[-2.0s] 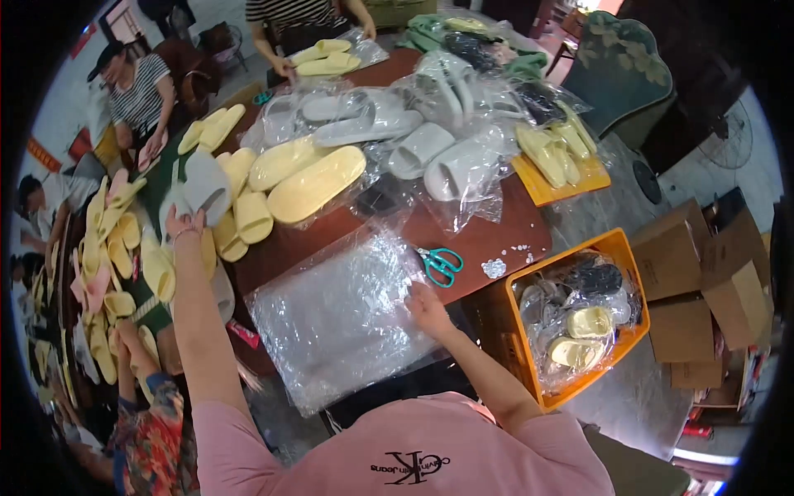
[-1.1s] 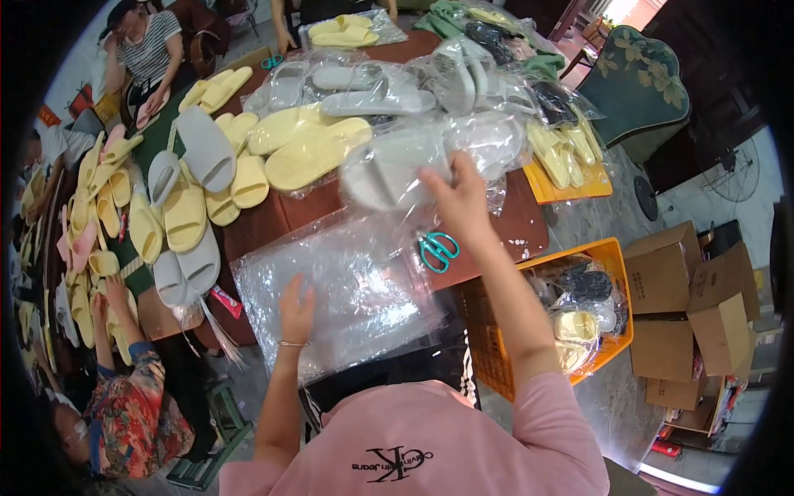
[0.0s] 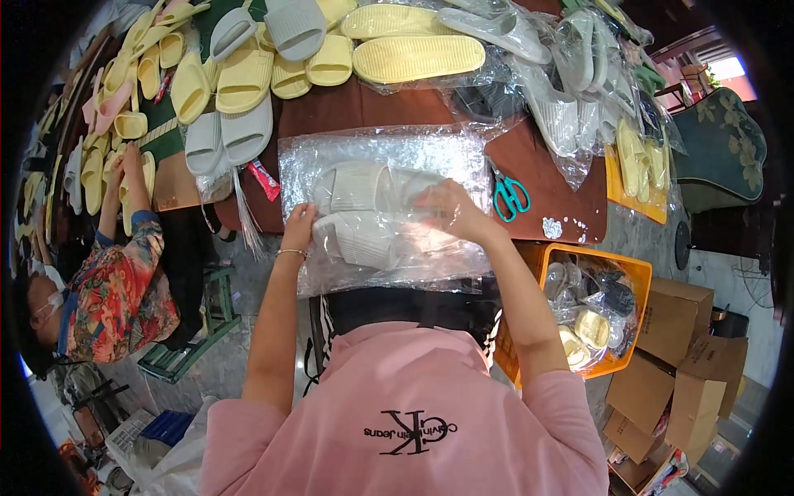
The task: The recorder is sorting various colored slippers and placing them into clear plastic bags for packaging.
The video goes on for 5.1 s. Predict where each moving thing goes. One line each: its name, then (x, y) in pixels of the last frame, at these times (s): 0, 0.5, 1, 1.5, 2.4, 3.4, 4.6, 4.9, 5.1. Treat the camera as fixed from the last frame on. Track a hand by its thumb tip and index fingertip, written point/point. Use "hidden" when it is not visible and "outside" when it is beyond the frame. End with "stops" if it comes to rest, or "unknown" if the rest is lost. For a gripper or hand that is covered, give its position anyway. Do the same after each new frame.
pair of gray slippers: (376, 215) (392, 213) (422, 218) (395, 224) (463, 220) (393, 195) (396, 192) stops
clear plastic bag: (387, 223) (385, 228) (417, 221) (400, 227) (412, 209) (381, 214) (379, 201) stops
left hand: (311, 205)/(313, 206) (301, 198)/(310, 194) (343, 184)/(355, 185) (323, 206)/(327, 208) (308, 187)/(325, 192) (341, 228)/(325, 196) (379, 220)/(376, 192) (412, 227)/(409, 194) (407, 219)/(397, 184)
right hand: (425, 225)/(416, 206) (419, 235)/(410, 206) (448, 262)/(448, 211) (425, 243)/(411, 220) (488, 249)/(482, 229) (400, 198)/(405, 188) (454, 244)/(458, 239) (449, 241)/(462, 237) (439, 247)/(451, 245)

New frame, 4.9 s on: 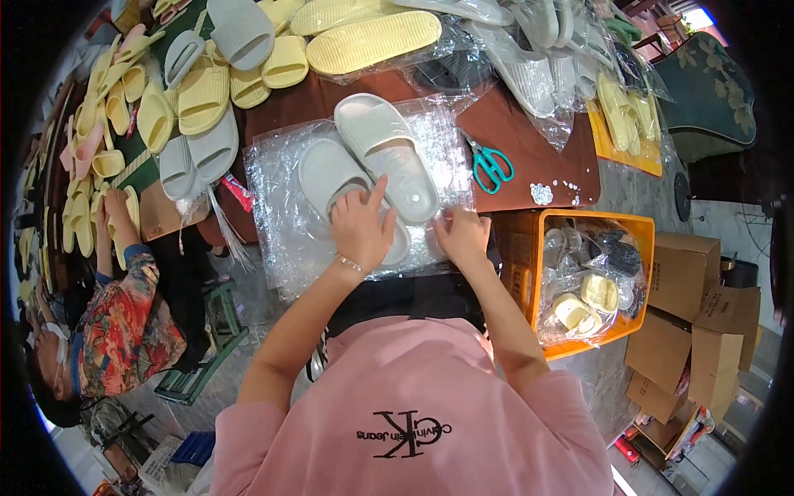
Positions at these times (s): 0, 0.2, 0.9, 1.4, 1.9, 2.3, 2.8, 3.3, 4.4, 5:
pair of gray slippers: (370, 177) (369, 177) (360, 172) (366, 172) (383, 175) (359, 171) (369, 175) (367, 172) (366, 180) (339, 184)
left hand: (391, 215)/(383, 181) (387, 206)/(371, 173) (379, 197)/(360, 173) (399, 204)/(388, 174) (405, 210)/(398, 179) (387, 207)/(379, 175) (393, 209)/(384, 178) (388, 210)/(379, 178) (336, 222)/(330, 203) (314, 229)/(304, 203)
right hand: (435, 223)/(448, 217) (426, 230)/(438, 227) (439, 238)/(428, 223) (439, 237)/(429, 228) (444, 240)/(449, 222) (443, 224)/(443, 220) (459, 211)/(467, 208) (430, 210)/(432, 206) (388, 193)/(399, 163) (339, 188)/(341, 176)

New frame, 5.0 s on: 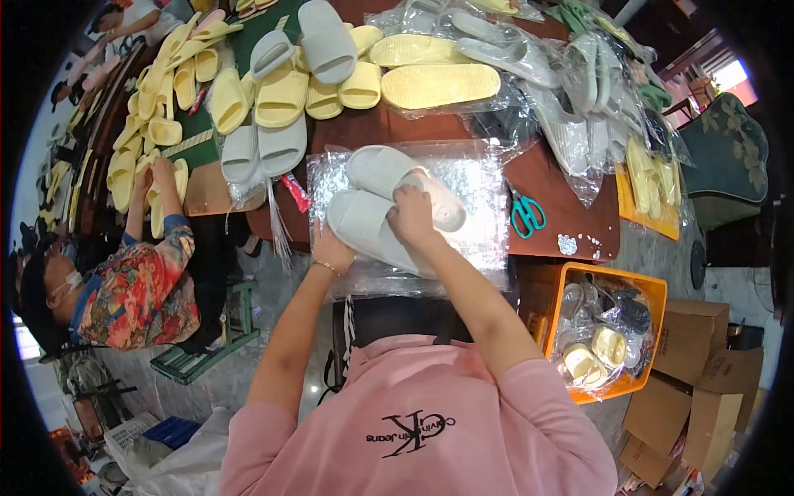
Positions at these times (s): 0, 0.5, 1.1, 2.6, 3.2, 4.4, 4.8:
pair of gray slippers: (392, 207) (413, 216) (425, 226) (421, 227) (420, 225) (300, 19) (307, 42)
left hand: (358, 244)/(354, 218) (342, 218)/(331, 192) (410, 205)/(395, 172) (414, 215)/(405, 182) (407, 210)/(399, 178) (272, 44)/(268, 44) (282, 35)/(263, 28)
right hand: (391, 210)/(395, 200) (421, 220)/(420, 209) (472, 219)/(474, 217) (469, 222)/(471, 219) (566, 240)/(569, 244) (537, 266)/(536, 261) (568, 327)/(569, 326)

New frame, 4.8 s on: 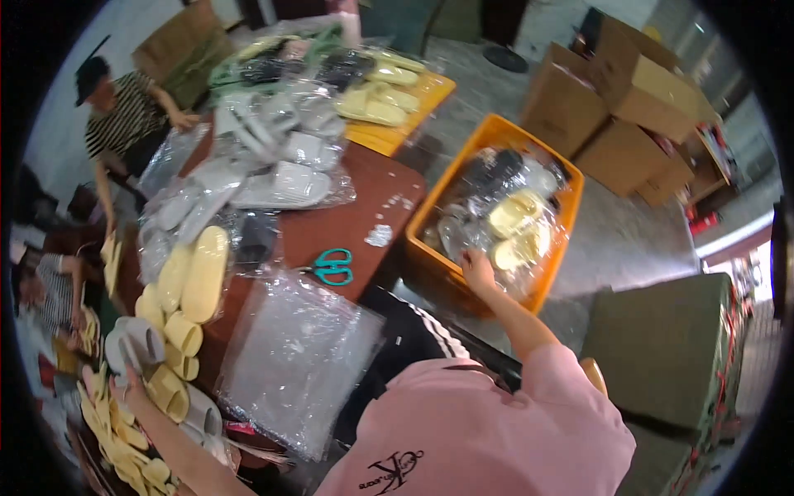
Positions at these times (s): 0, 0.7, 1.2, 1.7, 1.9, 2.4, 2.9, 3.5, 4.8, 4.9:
pair of gray slippers: (134, 345) (125, 362) stops
pair of yellow slippers: (519, 231) (519, 231) (524, 224) (529, 225) (529, 227) (362, 100) (141, 190) (163, 231) (249, 409) (258, 407)
clear plastic bag: (519, 236) (519, 236) (526, 227) (531, 227) (531, 229) (384, 90) (147, 186) (169, 237) (244, 427) (252, 419)
bagged pair of black slippers: (489, 177) (489, 177) (489, 177) (489, 177) (500, 191) (381, 153) (132, 234) (189, 327) stops
left hand: (121, 361)/(109, 368) (281, 354)/(252, 339) (314, 341)/(276, 333) (321, 331)/(284, 323) unknown
right hand: (464, 258)/(465, 256) (462, 252)/(499, 233) (480, 201)/(513, 198) (494, 206)/(490, 201) (525, 198)/(525, 195) (435, 56)/(424, 58) (161, 161)/(159, 142) (172, 197)/(169, 197) (204, 320)/(217, 330) (232, 335)/(243, 343)

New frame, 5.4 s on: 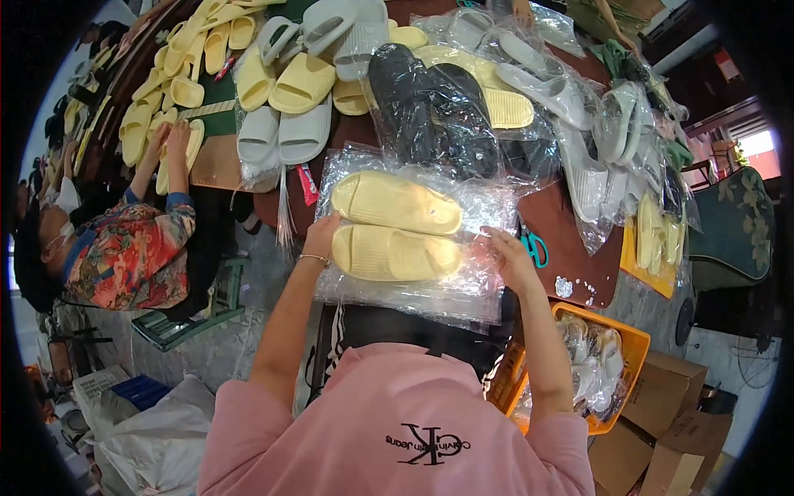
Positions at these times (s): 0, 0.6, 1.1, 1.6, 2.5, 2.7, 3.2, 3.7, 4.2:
pair of yellow slippers: (396, 227) (400, 232) (402, 225) (400, 216) (436, 224) (519, 249) (420, 214) (439, 232) (441, 238)
bagged pair of black slippers: (431, 112) (438, 112) (490, 64) (547, 75) (547, 87) stops
left hand: (337, 214)/(342, 224) (346, 219)/(349, 226) (352, 211)/(353, 217) (344, 200)/(345, 202) (340, 197)/(343, 199) (338, 195)/(340, 199) (372, 240)/(367, 206) (367, 242)/(363, 208) (381, 224)/(377, 194)
right hand: (490, 237)/(479, 229) (475, 158)/(491, 152) (531, 98)/(532, 97) (550, 155)/(558, 153) (447, 237)/(444, 222) (538, 262)/(536, 246) (441, 233)/(445, 219) (447, 243)/(446, 229) (507, 248)/(511, 243)

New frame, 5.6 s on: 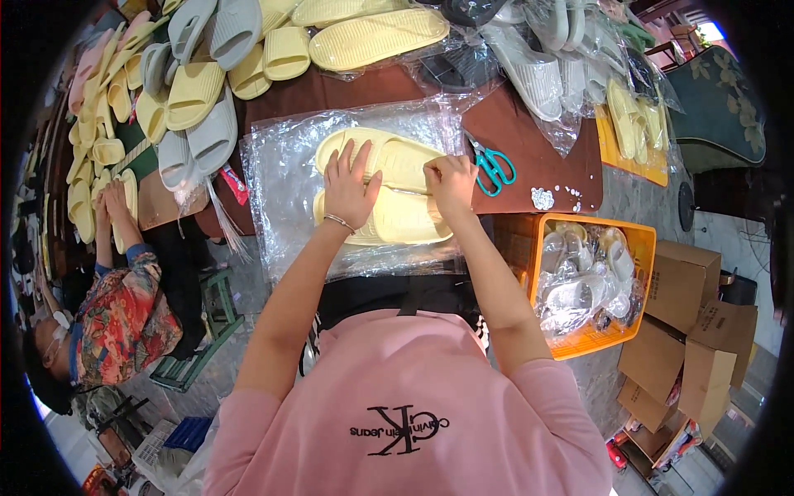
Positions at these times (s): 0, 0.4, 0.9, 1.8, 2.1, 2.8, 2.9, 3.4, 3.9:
pair of yellow slippers: (385, 186) (385, 186) (386, 186) (228, 2) (166, 19) (138, 57) stops
bagged pair of black slippers: (471, 10) (471, 10) (471, 10) (471, 10) (471, 10) (471, 10) outside (434, 66) (368, 174)
right hand: (429, 169)/(432, 169) (431, 174)/(434, 173) (539, 191)/(542, 194) (528, 207)/(528, 208) (523, 216)/(524, 215) (472, 3)/(441, 5) outside outside (413, 177)/(401, 164)

